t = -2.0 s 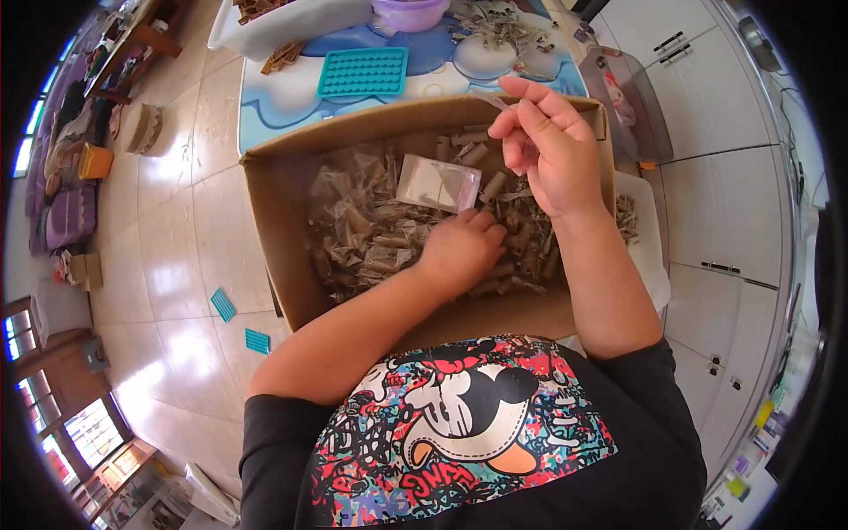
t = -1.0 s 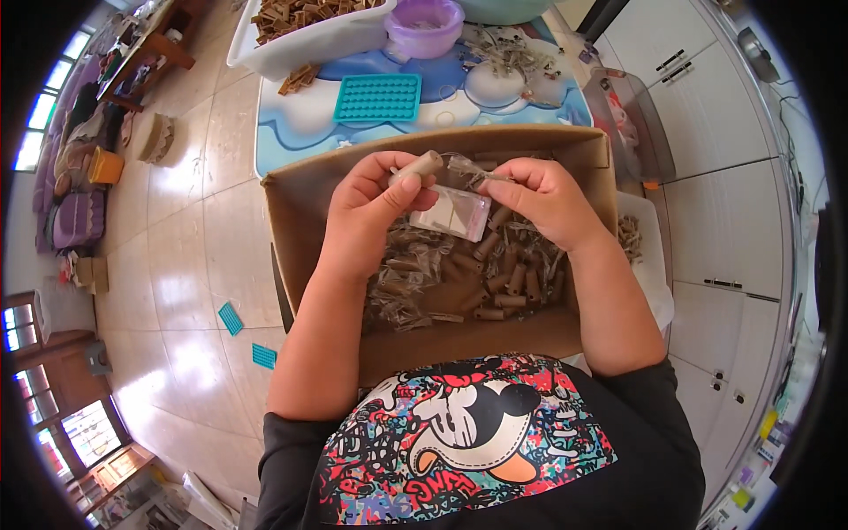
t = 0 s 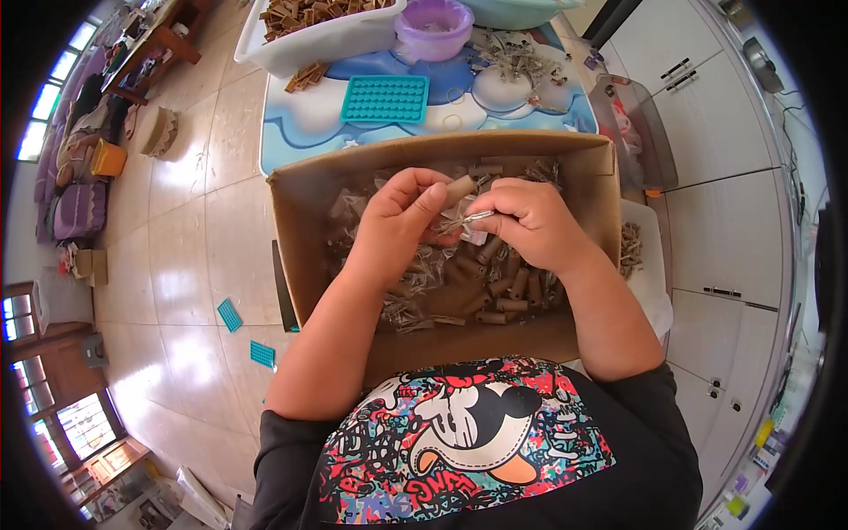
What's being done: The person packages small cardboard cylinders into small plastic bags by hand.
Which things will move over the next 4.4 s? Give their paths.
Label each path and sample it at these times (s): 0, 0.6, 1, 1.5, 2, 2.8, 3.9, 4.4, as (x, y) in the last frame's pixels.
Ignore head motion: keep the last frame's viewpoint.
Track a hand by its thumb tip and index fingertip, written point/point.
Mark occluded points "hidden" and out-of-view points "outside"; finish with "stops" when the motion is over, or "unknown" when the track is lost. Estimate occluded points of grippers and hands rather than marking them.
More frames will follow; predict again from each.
small brown cardboard cylinder: (456, 189) (454, 196) (461, 198) (456, 186) (460, 188) (479, 176) (448, 219) (461, 245)
small clear plastic bag: hidden hidden hidden hidden (412, 205) (445, 196) (455, 217) (463, 240)
small clear packet of metal parts: (466, 220) (488, 156) (473, 179) (457, 205) (464, 206) (468, 192) hidden hidden
left hand: (440, 185)/(447, 183) (450, 201)/(453, 191) (455, 199)/(461, 194) (434, 205)/(409, 195) (400, 184)/(396, 174) (433, 191)/(430, 184) (454, 205)/(457, 197) (461, 210)/(461, 205)
right hand: (480, 224)/(476, 214) (516, 167)/(517, 168) (479, 214)/(479, 210) (476, 189)/(469, 189) (473, 190)/(470, 189) (493, 190)/(490, 165) (479, 196)/(480, 198) (472, 206)/(471, 196)

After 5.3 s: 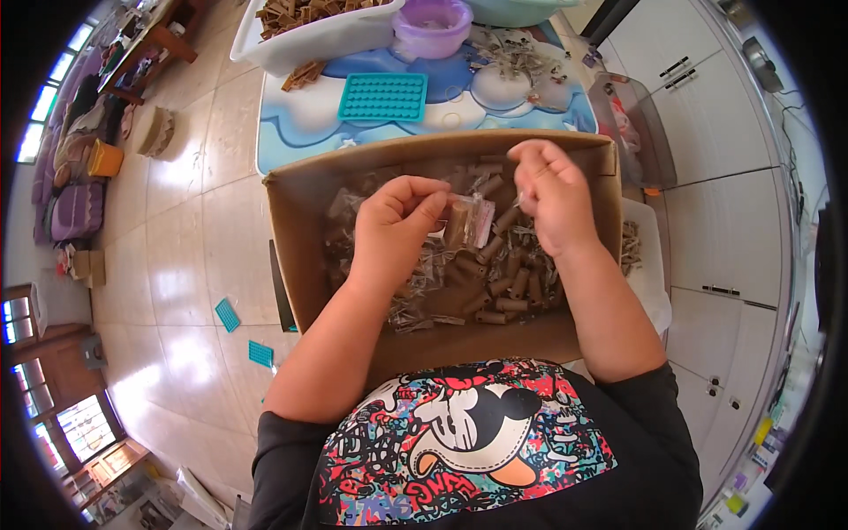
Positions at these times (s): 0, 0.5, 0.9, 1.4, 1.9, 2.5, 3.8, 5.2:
small brown cardboard cylinder: hidden hidden hidden hidden hidden (455, 193) (473, 169) (473, 191)
small clear plastic bag: (460, 223) (458, 220) (458, 221) (399, 213) hidden hidden hidden hidden
small clear packet of metal parts: hidden hidden hidden hidden hidden (489, 159) (474, 183) hidden
left hand: (444, 196)/(447, 190) (435, 191)/(436, 181) (427, 202)/(440, 198) (380, 193)/(381, 183) (516, 270)/(506, 253) (462, 201)/(470, 176) (438, 204)/(409, 192) (439, 200)/(436, 191)
right hand: (525, 152)/(515, 162) (484, 188)/(476, 187) (490, 183)/(481, 192) (494, 166)/(491, 172) (514, 153)/(507, 159) (516, 155)/(498, 159) (494, 175)/(485, 167) (494, 193)/(486, 173)

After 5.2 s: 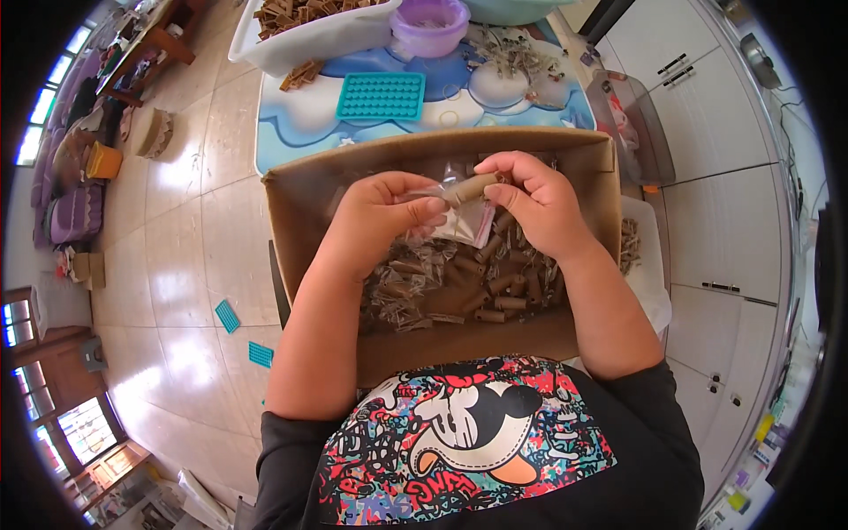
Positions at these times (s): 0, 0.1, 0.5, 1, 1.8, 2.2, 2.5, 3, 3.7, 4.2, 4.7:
small brown cardboard cylinder: (470, 188) (471, 199) (473, 199) (438, 223) (457, 228) (467, 230) (445, 209) (451, 220) (444, 216) hidden hidden
small clear plastic bag: (435, 203) (435, 216) (441, 219) (443, 220) (459, 224) (471, 222) (449, 201) (456, 213) (450, 214) hidden hidden
left hand: (436, 198)/(433, 188) (443, 212)/(441, 201) (445, 211)/(441, 201) (450, 207)/(457, 201) (456, 200)/(463, 190) (464, 207)/(473, 198) (434, 182)/(440, 174) (434, 187)/(435, 182) (421, 187)/(424, 180) (526, 272)/(516, 254) (491, 215)/(496, 222)
right hand: (491, 190)/(483, 170) (491, 196)/(479, 178) (493, 201)/(482, 183) (475, 208)/(472, 196) (478, 190)/(484, 182) (508, 157)/(506, 164) (499, 163)/(492, 168) (480, 191)/(479, 196) (479, 174)/(480, 183) (544, 131)/(530, 135) (506, 169)/(499, 160)

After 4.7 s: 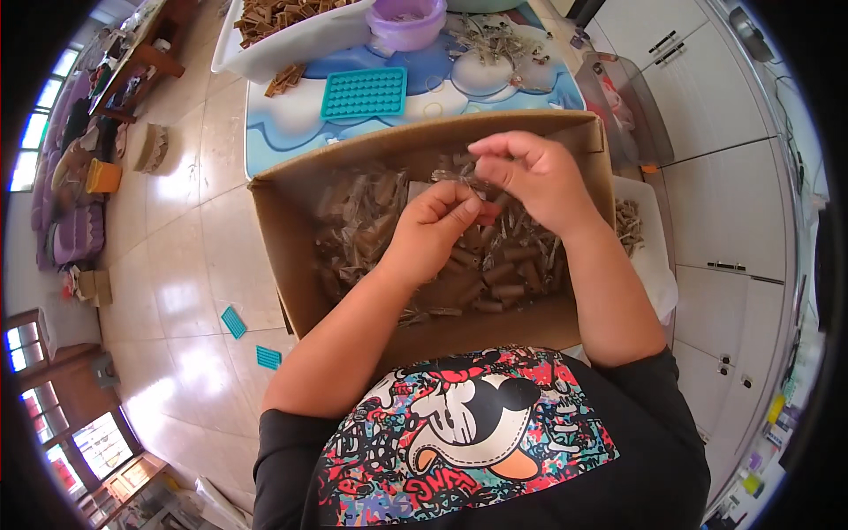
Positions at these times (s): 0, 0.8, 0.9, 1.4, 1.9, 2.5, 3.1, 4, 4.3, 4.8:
small brown cardboard cylinder: hidden (454, 190) (449, 185) (441, 173) (446, 163) (445, 169) (445, 175) (436, 209) (431, 213) (439, 207)
small clear plastic bag: hidden hidden hidden hidden (390, 188) (416, 175) (421, 198) (441, 199) (434, 202) (441, 194)
small clear packet of metal parts: (469, 179) (450, 200) (447, 203) (442, 195) hidden hidden hidden hidden hidden hidden
left hand: (478, 204)/(484, 210) (438, 173)/(446, 183) (434, 170)/(435, 179) (427, 202)/(404, 198) (376, 171)/(373, 170) (409, 171)/(405, 166) (428, 190)/(430, 183) (434, 187)/(445, 186) (431, 181)/(444, 180) (428, 177)/(440, 173)
right hand: (488, 155)/(481, 147) (461, 200)/(457, 186) (463, 194)/(459, 175) (458, 174)/(455, 176) (461, 168)/(458, 166) (466, 177)/(463, 154) (467, 180)/(459, 158) (462, 180)/(462, 173) (461, 186)/(454, 169) (456, 181)/(456, 174)

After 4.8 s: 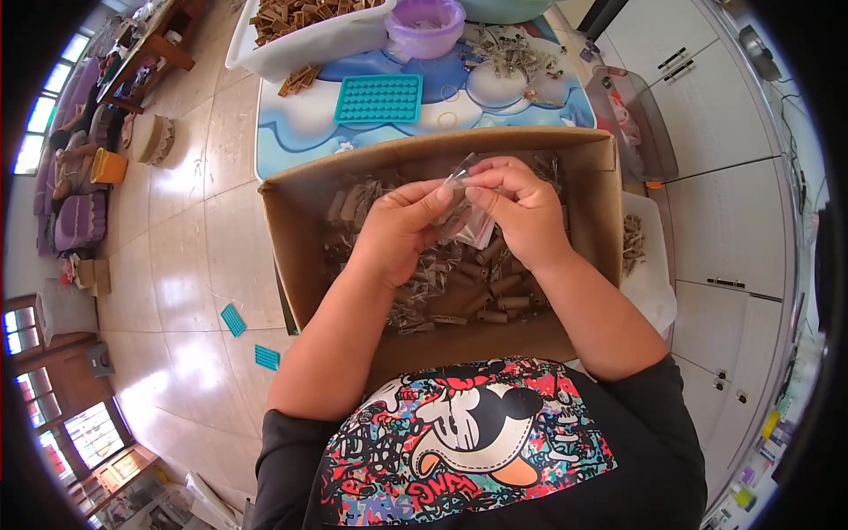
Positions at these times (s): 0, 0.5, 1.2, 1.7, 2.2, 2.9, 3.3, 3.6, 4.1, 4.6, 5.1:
small brown cardboard cylinder: (452, 219) (453, 214) (457, 219) (470, 220) (463, 214) (397, 231) hidden hidden hidden hidden hidden
small brown cardboard cylinder: hidden hidden hidden hidden hidden hidden hidden hidden (482, 187) (450, 200) (440, 186)
small clear plastic bag: (454, 205) (456, 210) (458, 212) (471, 217) (464, 207) (399, 227) hidden hidden hidden hidden hidden
small clear packet of metal parts: hidden hidden hidden hidden hidden hidden hidden hidden hidden (462, 158) (473, 191)
left hand: (443, 189)/(454, 184) (441, 180)/(448, 176) (443, 185)/(450, 179) (450, 194)/(454, 192) (433, 183)/(437, 175) (382, 189)/(384, 181) (448, 255)/(442, 250) (499, 242)/(491, 224) (480, 210)/(470, 191) (454, 214)/(447, 201) (441, 200)/(434, 180)
right hand: (471, 193)/(471, 187) (474, 196)/(473, 191) (478, 186)/(481, 174) (553, 130)/(537, 141) (490, 176)/(485, 174) (511, 142)/(493, 152) (539, 122)/(513, 129) (552, 114)/(525, 122) (549, 120)/(524, 129) (494, 162)/(489, 173) (486, 190)/(507, 201)

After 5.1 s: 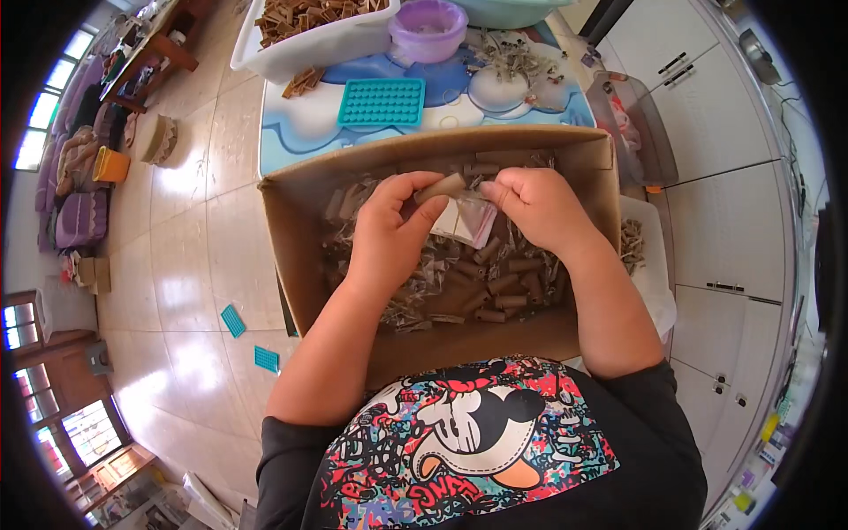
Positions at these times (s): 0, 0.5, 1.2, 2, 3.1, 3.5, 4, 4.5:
small brown cardboard cylinder: (441, 188) (463, 176) (468, 180) (462, 198) (449, 221) (463, 232) (453, 223) (456, 225)
small clear plastic bag: hidden hidden (412, 205) (426, 210) (456, 216) (464, 229) (462, 218) (459, 220)
left hand: (441, 201)/(435, 182) (432, 181)/(424, 180) (400, 185)/(393, 183) (440, 214)/(437, 201) (449, 200)/(456, 198) (459, 207)/(466, 197) (444, 200)/(448, 194) (433, 195)/(436, 191)
right hand: (486, 192)/(506, 203) (481, 175)/(475, 167) (480, 179)/(477, 177) (477, 200)/(471, 184) (479, 198)/(482, 189) (475, 198)/(483, 187) (569, 133)/(554, 136) (481, 192)/(478, 193)

